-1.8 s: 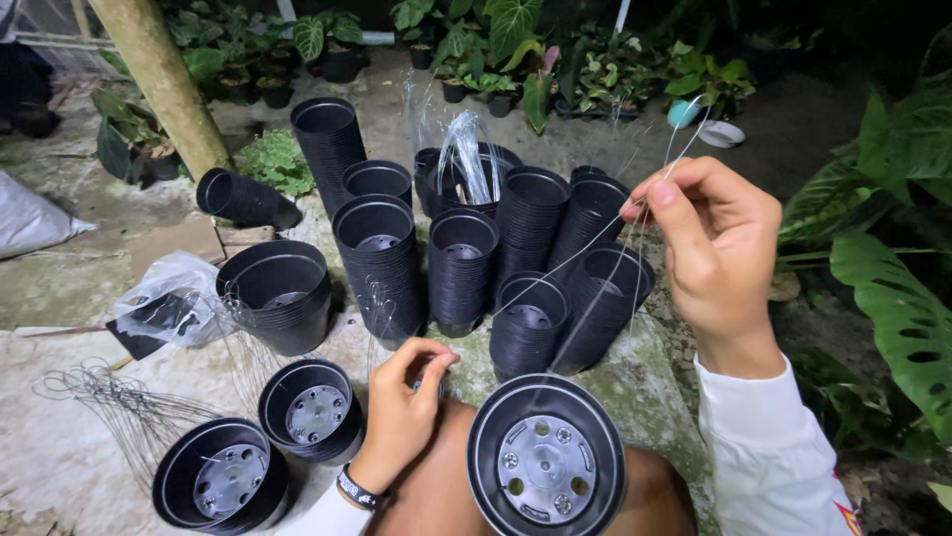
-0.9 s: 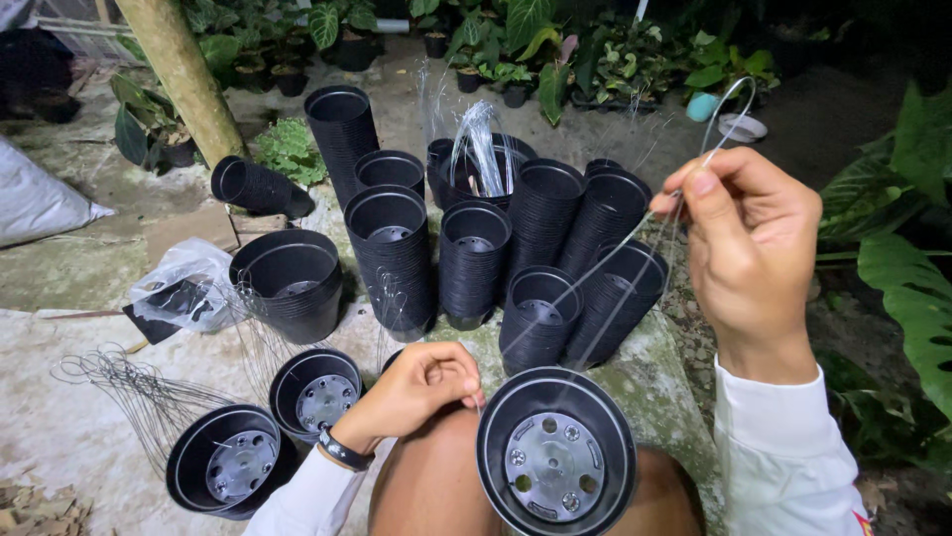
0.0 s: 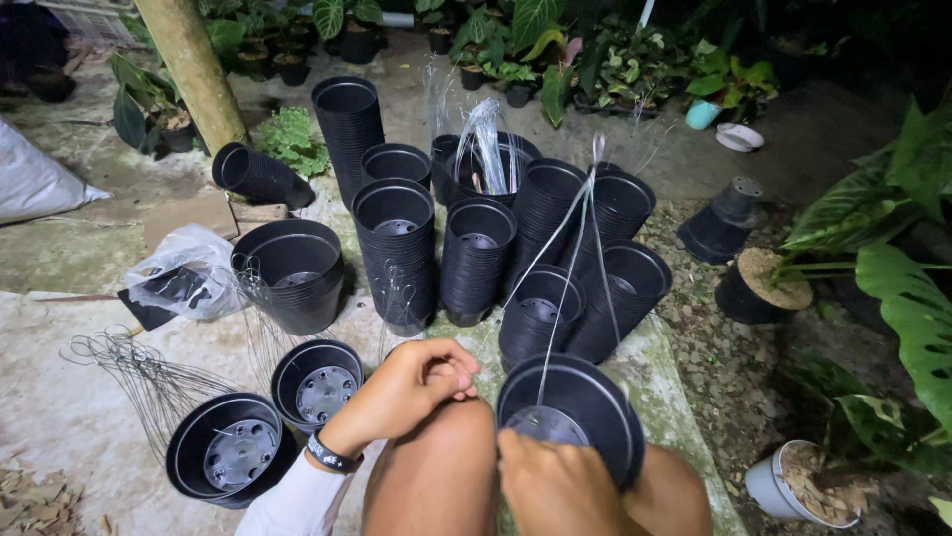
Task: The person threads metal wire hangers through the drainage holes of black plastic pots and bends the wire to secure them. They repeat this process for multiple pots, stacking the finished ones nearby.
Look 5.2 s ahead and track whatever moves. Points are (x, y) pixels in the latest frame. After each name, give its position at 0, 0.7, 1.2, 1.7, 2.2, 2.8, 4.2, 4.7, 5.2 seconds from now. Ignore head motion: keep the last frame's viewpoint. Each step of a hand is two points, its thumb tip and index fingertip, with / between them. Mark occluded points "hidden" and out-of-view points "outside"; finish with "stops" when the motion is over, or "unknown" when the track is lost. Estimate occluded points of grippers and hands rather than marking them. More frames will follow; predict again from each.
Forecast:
black plastic pot: (570, 420) (553, 424) (559, 417) (559, 419) (572, 428) (564, 433) (574, 434) (590, 448) (585, 424)
metal wire hanger: (580, 238) (510, 249) (528, 242) (531, 246) (546, 266) (547, 269) (557, 268) (553, 279) (610, 269)
left hand: (464, 383)/(472, 375) (517, 392)/(520, 378) (520, 392)/(524, 375) (520, 391)/(522, 374) (524, 402)/(521, 388) (517, 409)/(515, 400) (533, 413)/(535, 401) (535, 433)/(538, 422) (523, 425)/(527, 414)
right hand: (505, 469)/(515, 454) (600, 443)/(600, 413) (597, 442)/(599, 413) (592, 440)/(597, 412) (576, 444)/(591, 429) (559, 457)/(574, 450) (558, 468)/(574, 458) (583, 206)/(550, 209) (641, 204)/(606, 224)

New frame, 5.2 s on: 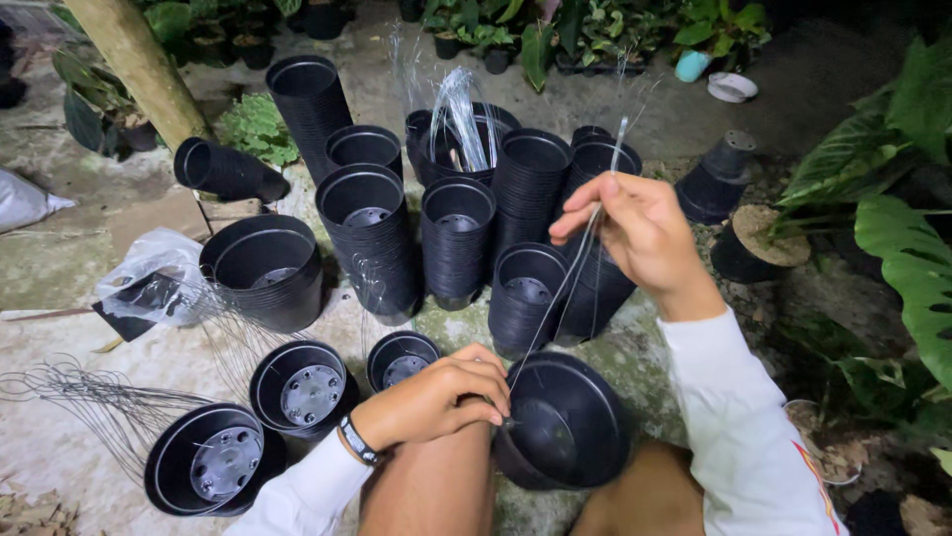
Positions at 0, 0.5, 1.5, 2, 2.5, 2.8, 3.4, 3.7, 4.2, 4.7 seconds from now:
black plastic pot: (561, 423) (566, 454) (555, 433) (558, 433) (555, 436) (555, 444) (559, 439) (563, 445) stops
metal wire hanger: (582, 256) (624, 272) (601, 283) (583, 291) (581, 283) (577, 279) (576, 263) (576, 263) (576, 261) (588, 256)
left hand: (499, 425)/(503, 413) (489, 420)/(496, 418) (504, 409)/(499, 387) (503, 407)/(489, 398) (499, 408)/(488, 404) (498, 408)/(490, 404) (498, 405)/(489, 403) (502, 407)/(496, 406) (519, 410)/(504, 397) (514, 398)/(502, 405)
right hand: (611, 183)/(576, 207) (653, 228)/(611, 245) (618, 249)/(584, 263) (587, 255)/(560, 269) (585, 246)/(561, 262) (579, 238)/(555, 254) (580, 223)/(556, 241) (582, 221)/(558, 238) (582, 219)/(560, 239) (596, 210)/(570, 233)

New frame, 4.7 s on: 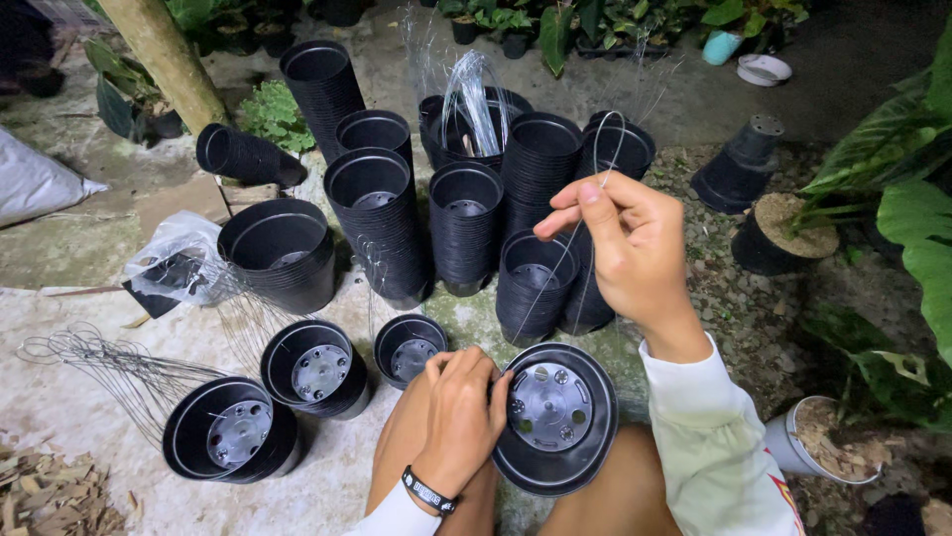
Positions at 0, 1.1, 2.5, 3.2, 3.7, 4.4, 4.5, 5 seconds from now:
black plastic pot: (553, 418) (531, 453) (534, 448) (534, 455) (540, 462) (544, 453) stops
metal wire hanger: (582, 234) (697, 288) (707, 310) (740, 331) (793, 371) (773, 350) (779, 364) (793, 341)
left hand: (508, 376)/(496, 382) (547, 386)/(524, 368) (539, 375)/(544, 373) (540, 384)/(549, 382) (544, 384)/(553, 389) (557, 373)/(556, 385) (554, 375)/(556, 386) (541, 382)/(541, 374)
right hand: (586, 184)/(560, 208) (557, 340)/(545, 338) (550, 352)/(545, 351) (558, 361)/(552, 359) (567, 375)/(560, 373) (577, 379)/(568, 377) (577, 376)/(570, 375) (581, 366)/(575, 364)

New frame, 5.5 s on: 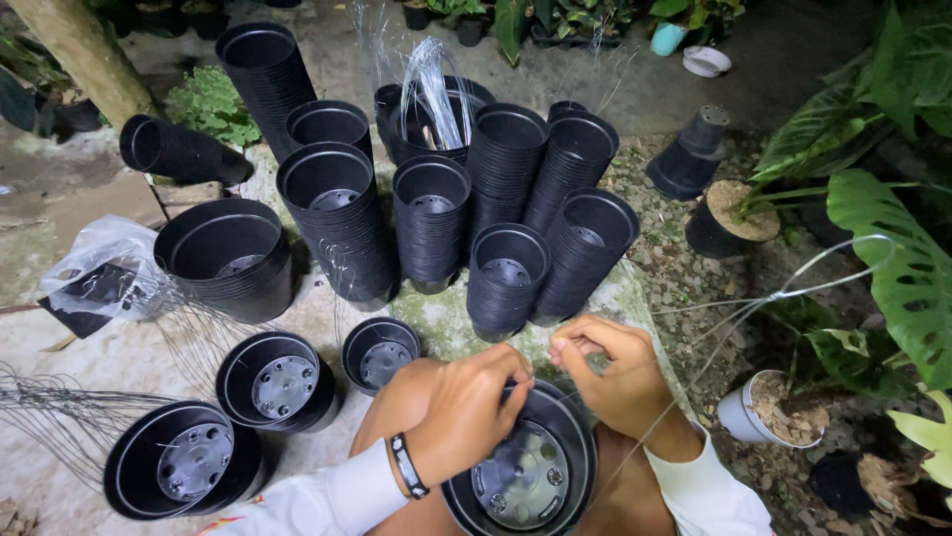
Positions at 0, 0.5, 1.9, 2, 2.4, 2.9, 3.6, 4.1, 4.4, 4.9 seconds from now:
black plastic pot: (521, 460) (533, 459) (523, 475) (518, 474) (547, 389) (548, 365) (525, 410) (530, 413) (532, 414) (534, 421)
metal wire hanger: (721, 320) (681, 291) (711, 314) (713, 314) (765, 411) (727, 329) (645, 254) (611, 232) (615, 234) (654, 247)
left hand: (528, 386)/(521, 383) (529, 428)/(538, 385) (535, 393)/(537, 380) (532, 390)/(532, 362) (519, 507)/(523, 468) (529, 439)/(541, 430) (503, 418)/(517, 409) (519, 418)/(531, 405) (526, 409)/(532, 406) (526, 411)/(527, 411)
right hand: (560, 342)/(556, 341) (556, 342)/(553, 341) (563, 354)/(557, 351) (564, 350)/(558, 347) (591, 320)/(586, 315) (610, 297)/(611, 293) (589, 353)/(589, 333) (546, 328)/(538, 329) (551, 320)/(540, 327) (574, 335)/(562, 341)

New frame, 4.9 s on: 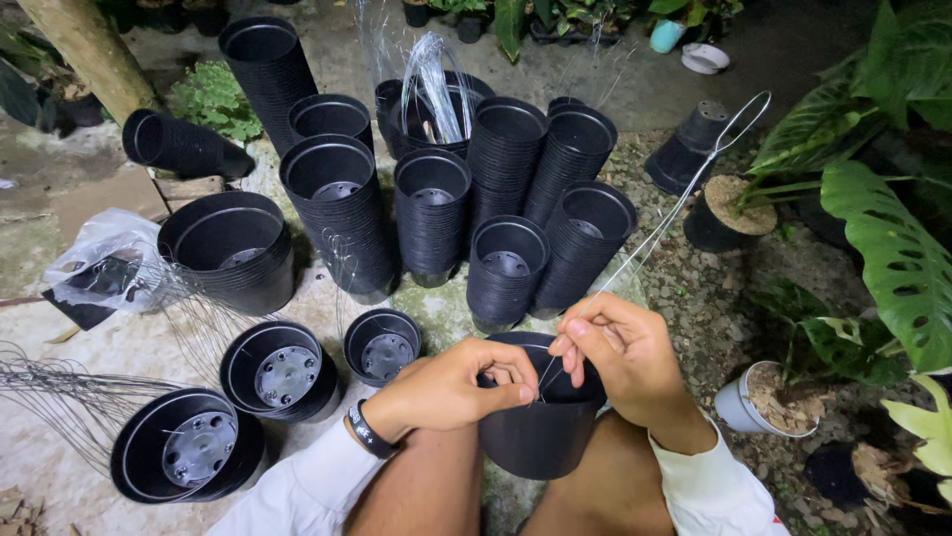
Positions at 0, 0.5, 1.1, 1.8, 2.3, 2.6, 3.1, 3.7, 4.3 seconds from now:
black plastic pot: (537, 406) (539, 411) (546, 411) (544, 416) (536, 388) (570, 292) (557, 256) (555, 257) (479, 342)
metal wire hanger: (654, 235) (647, 231) (641, 227) (649, 231) (627, 212) (735, 149) (552, 162) (489, 194) (407, 195)
left hand: (529, 397)/(530, 398) (533, 407)/(528, 395) (535, 427)/(547, 418) (526, 419)/(533, 409) (536, 374)/(527, 366) (548, 285)/(541, 277) (516, 253)/(501, 218) (510, 265)/(494, 271) (468, 286)/(487, 278)
right hand: (576, 322)/(565, 328) (566, 306)/(557, 315) (549, 304)/(542, 314) (560, 312)/(550, 318) (558, 412)/(559, 382) (562, 327)/(581, 319) (531, 287)/(537, 288) (528, 294)/(526, 288) (549, 381)/(546, 333)

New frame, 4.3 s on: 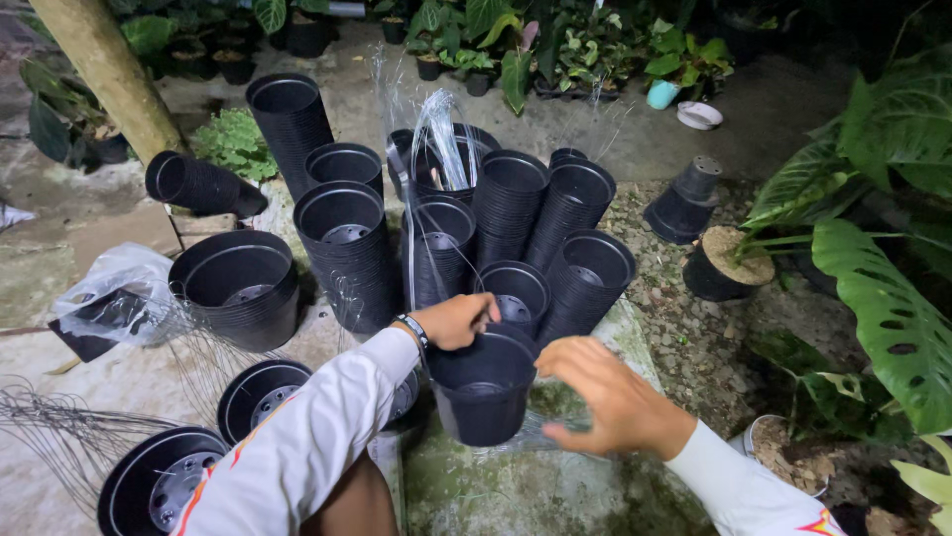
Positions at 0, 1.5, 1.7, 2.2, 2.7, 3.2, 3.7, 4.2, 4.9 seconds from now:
black plastic pot: (482, 384) (496, 429) (488, 434) (517, 386) (490, 425) (480, 441) (482, 402) (381, 380) (387, 374)
metal wire hanger: (416, 238) (471, 279) (467, 281) (463, 275) (460, 290) (443, 280) (498, 264) (368, 313) (366, 307)
left hand: (473, 328)/(491, 320) (461, 205)/(471, 228) (457, 202)/(467, 225) (433, 198)/(452, 216) (444, 198)/(456, 225) (420, 197)/(436, 222) (398, 321)/(399, 282) (367, 302)/(370, 301) (354, 283)/(356, 279)
right hand: (551, 427)/(549, 378) (506, 458)/(502, 438) (503, 454)/(505, 446) (527, 436)/(511, 424) (498, 465)/(513, 455) (496, 471)/(504, 460) (493, 441)/(493, 424) (399, 431)/(388, 418) (385, 429)/(393, 423)

